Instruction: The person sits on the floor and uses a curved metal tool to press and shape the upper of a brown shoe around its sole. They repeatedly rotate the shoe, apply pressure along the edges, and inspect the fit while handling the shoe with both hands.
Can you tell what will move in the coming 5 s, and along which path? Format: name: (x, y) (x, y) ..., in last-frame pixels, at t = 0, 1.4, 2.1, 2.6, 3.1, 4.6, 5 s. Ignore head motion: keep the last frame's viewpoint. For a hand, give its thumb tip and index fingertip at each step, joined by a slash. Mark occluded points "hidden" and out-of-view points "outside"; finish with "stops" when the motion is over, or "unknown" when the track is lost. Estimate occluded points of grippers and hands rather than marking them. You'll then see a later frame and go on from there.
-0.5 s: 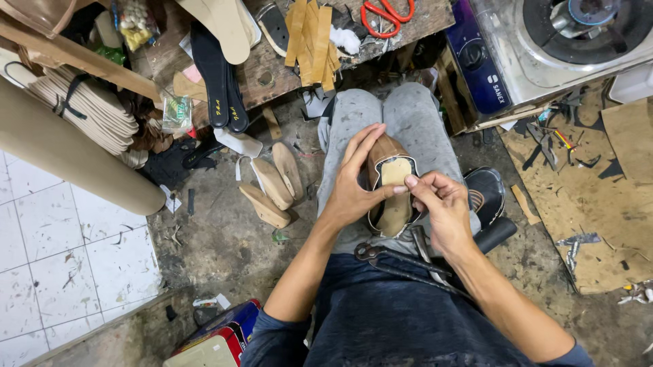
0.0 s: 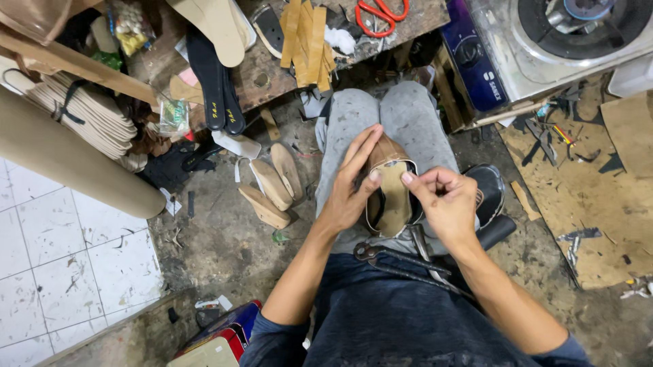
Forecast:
brown shoe on a wooden last: (390, 186) (383, 176) (372, 163) (373, 135) (377, 124) stops
dark metal pincers: (400, 263) (400, 263) (400, 263) (400, 263) (400, 263) (426, 160) (396, 181)
left hand: (383, 176)/(381, 130) (405, 210)/(341, 160) (383, 187)/(378, 157) (345, 163)/(330, 115) (333, 129)/(338, 114) (353, 150)/(359, 124) (357, 156)/(365, 134)
right hand: (407, 178)/(412, 189) (402, 212)/(404, 205) (390, 199)/(385, 182) (414, 160)/(415, 119) (390, 193)/(394, 172) (415, 152)/(418, 156) (387, 187)/(399, 177)

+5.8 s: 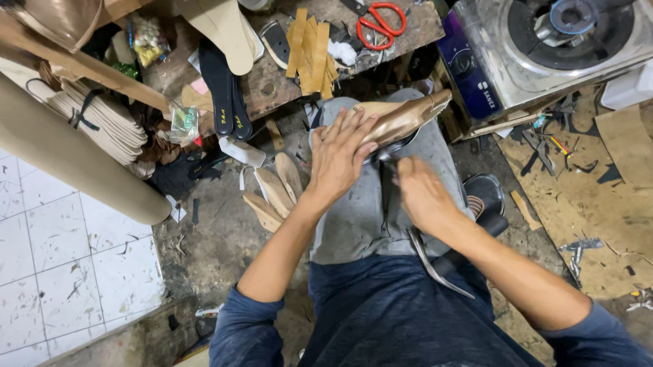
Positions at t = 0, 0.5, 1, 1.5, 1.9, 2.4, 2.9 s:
dark metal pincers: (400, 175) (412, 159) (409, 148) (416, 142) (415, 133) (421, 126) (429, 132)
left hand: (372, 144)/(374, 113) (370, 147)/(372, 114) (374, 142)/(374, 110) (377, 141)/(380, 101) (385, 125)/(387, 92) (391, 118)/(394, 85) (401, 111)/(403, 82)
right hand: (402, 183)/(406, 169) (424, 176)/(418, 160) (418, 161)/(416, 153) (431, 161)/(425, 148) (428, 152)/(428, 143) (438, 149)/(435, 136) (440, 147)/(439, 139)

